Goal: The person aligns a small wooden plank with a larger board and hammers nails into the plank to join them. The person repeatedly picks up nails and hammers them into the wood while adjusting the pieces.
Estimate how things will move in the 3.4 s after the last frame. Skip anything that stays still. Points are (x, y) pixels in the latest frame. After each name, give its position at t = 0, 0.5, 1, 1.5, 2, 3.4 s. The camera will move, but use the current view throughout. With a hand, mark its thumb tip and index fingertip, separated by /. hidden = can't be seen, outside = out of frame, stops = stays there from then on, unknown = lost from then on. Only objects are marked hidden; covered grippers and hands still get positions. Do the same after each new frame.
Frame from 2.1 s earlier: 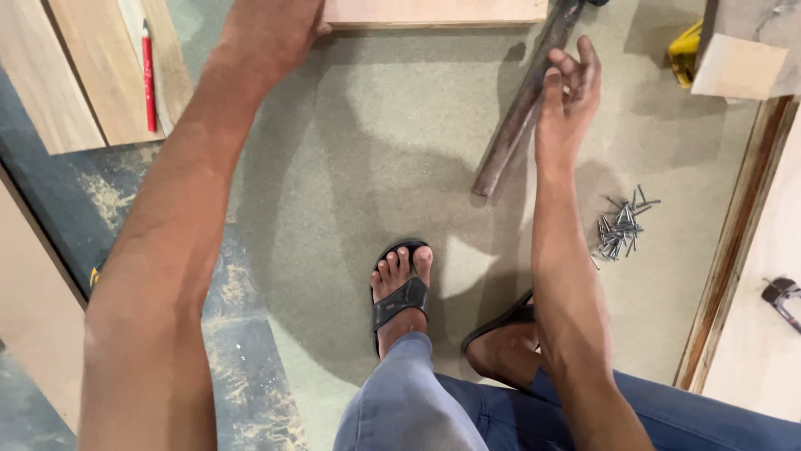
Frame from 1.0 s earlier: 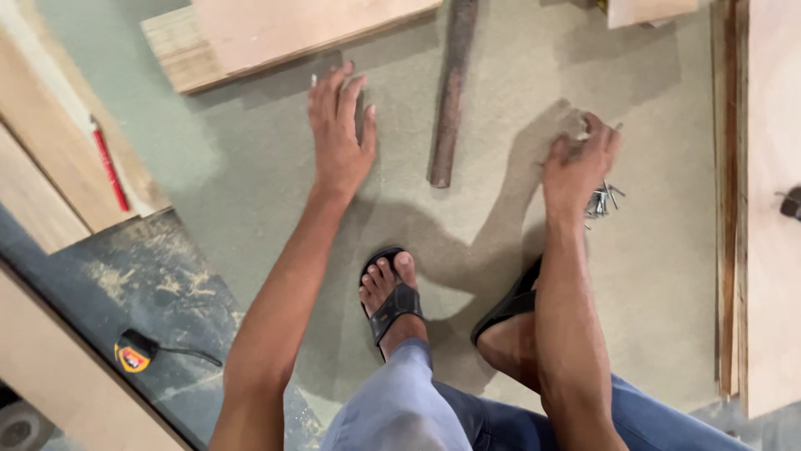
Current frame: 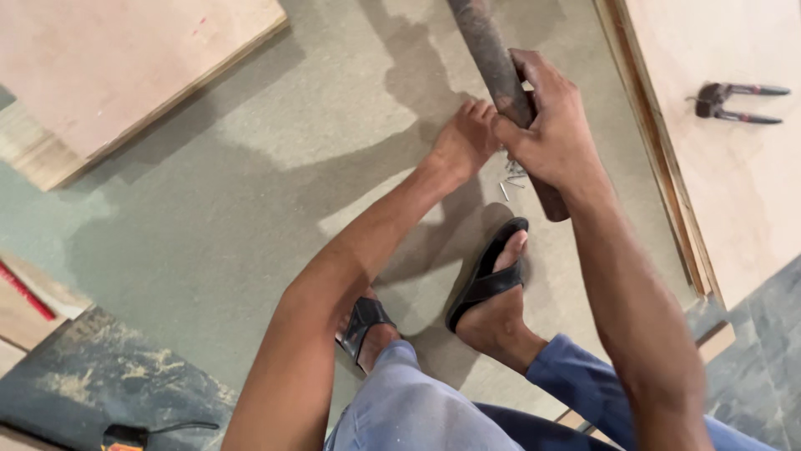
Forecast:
ball-peen hammer: (492, 60) (380, 36) (298, 70) (187, 104) (151, 121) (157, 137)
small bunch of nails: (511, 165) (433, 162) (346, 157) (338, 169) stops
single steel nail: hidden hidden hidden (215, 170) (37, 144) hidden
left hand: (492, 149)/(500, 125) (472, 150)/(477, 139) (342, 159)/(342, 152) (217, 173)/(210, 152) (46, 152)/(37, 146) (66, 160)/(55, 161)
right hand: (494, 119)/(501, 58) (404, 95)/(398, 34) (333, 108)/(318, 53) (254, 139)/(223, 85) (230, 154)/(204, 112) (231, 153)/(205, 111)

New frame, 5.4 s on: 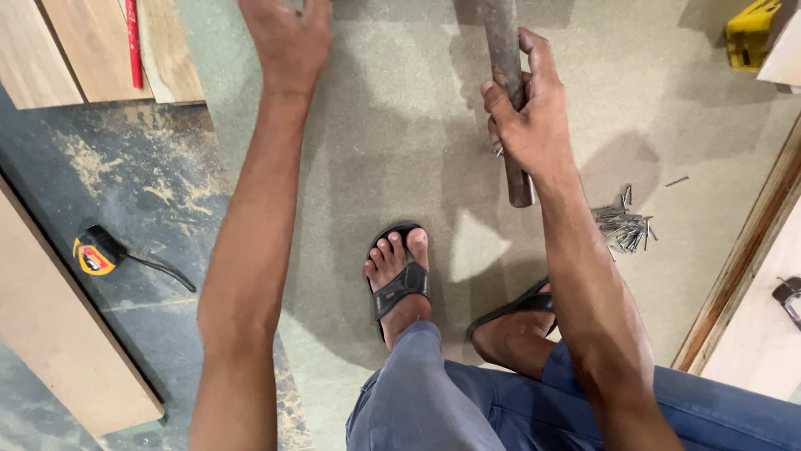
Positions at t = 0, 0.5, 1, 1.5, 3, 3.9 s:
ball-peen hammer: (502, 50) (485, 34) (486, 32) (478, 29) outside outside
right hand: (488, 87)/(512, 32) (473, 86)/(495, 32) (476, 82)/(495, 25) (472, 87)/(493, 27) (471, 92)/(502, 52) (462, 66)/(482, 45)

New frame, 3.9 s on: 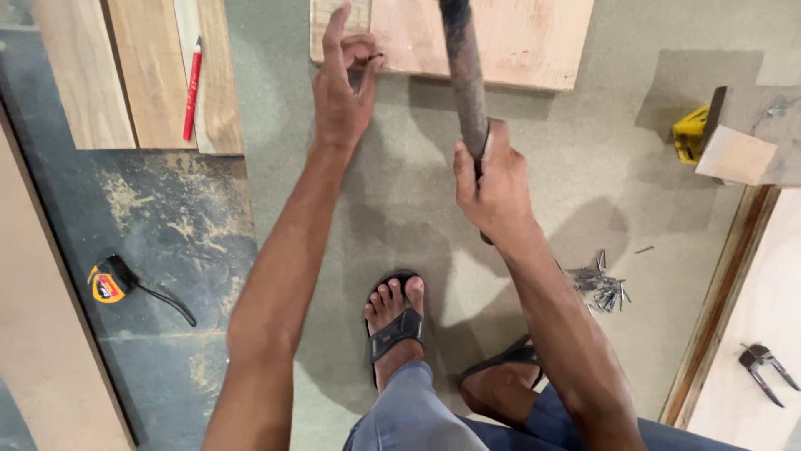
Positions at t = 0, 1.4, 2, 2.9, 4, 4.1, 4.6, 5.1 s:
ball-peen hammer: (467, 90) (448, 117) (503, 103) (454, 116) (511, 98) (503, 132) (426, 119) (440, 112)
left hand: (382, 59)/(348, 17) (389, 78)/(387, 28) (385, 70)/(383, 25) (381, 72)/(379, 27) (365, 154)/(358, 114) (366, 157)/(359, 117) stops
right hand: (464, 147)/(480, 132) (453, 164)/(469, 152) (479, 175)/(497, 159) (451, 163)/(466, 151) (470, 156)/(484, 145) (453, 162)/(461, 162) (431, 157)/(448, 136) (440, 143)/(456, 121)

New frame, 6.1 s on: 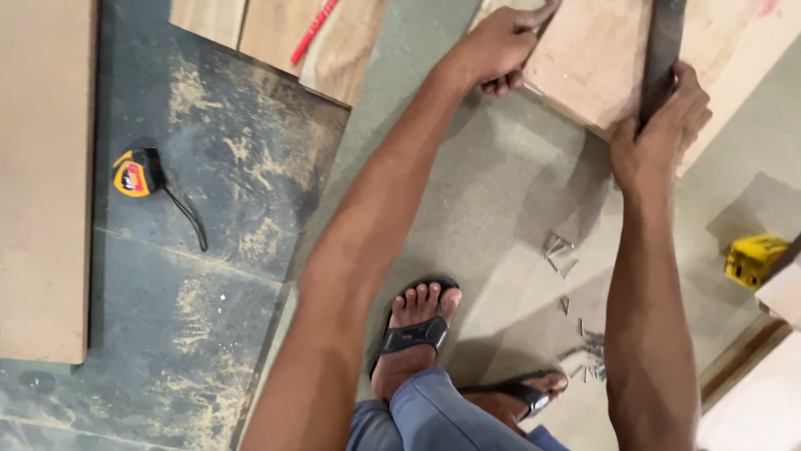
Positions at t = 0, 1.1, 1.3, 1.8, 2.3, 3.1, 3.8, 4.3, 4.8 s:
ball-peen hammer: (663, 38) (715, 79) (721, 94) (692, 110) (745, 130) stops
small wooden plank: (507, 15) (533, 40) (530, 43) (510, 56) (532, 33) (524, 46) hidden hidden hidden
large plywood board: (651, 44) (664, 82) (663, 92) (637, 99) (662, 84) (643, 98) (625, 105) (625, 103) hidden
left hand: (521, 42)/outside (496, 68)/(522, 9) (480, 71)/(509, 14) (476, 76)/(508, 24) (472, 101)/(472, 47) (469, 101)/(471, 46) (468, 102)/(475, 55) (472, 99)/(475, 48) (471, 98)/(477, 48)
right hand: (640, 130)/(679, 71) (635, 125)/(691, 64) (637, 123)/(695, 72) (632, 117)/(684, 78) (501, 69)/(586, 36) (551, 88)/(580, 53) (557, 98)/(610, 70) (561, 102)/(597, 72) unknown

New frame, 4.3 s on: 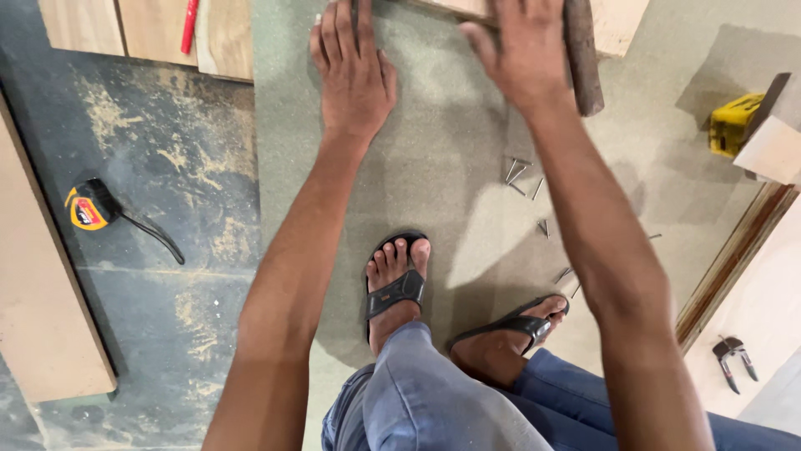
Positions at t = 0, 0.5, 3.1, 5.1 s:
ball-peen hammer: (577, 10) (577, 10) (557, 20) (563, 13)
large plywood board: (532, 8) hidden (557, 15) (557, 15)

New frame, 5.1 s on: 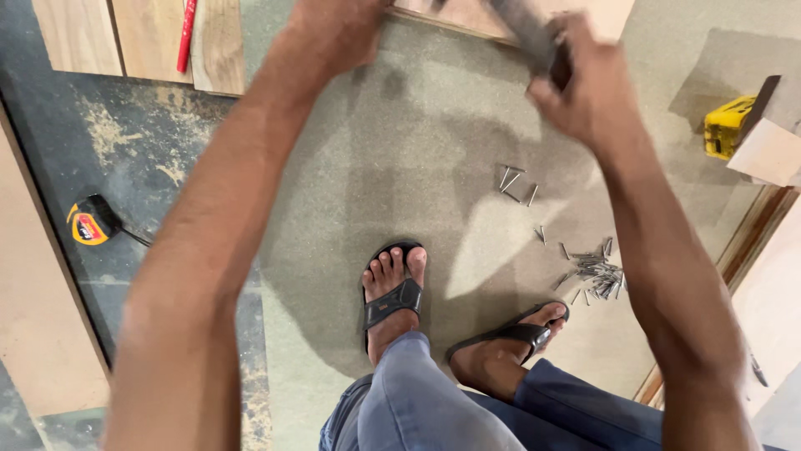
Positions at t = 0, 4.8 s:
ball-peen hammer: (523, 23) (615, 105)

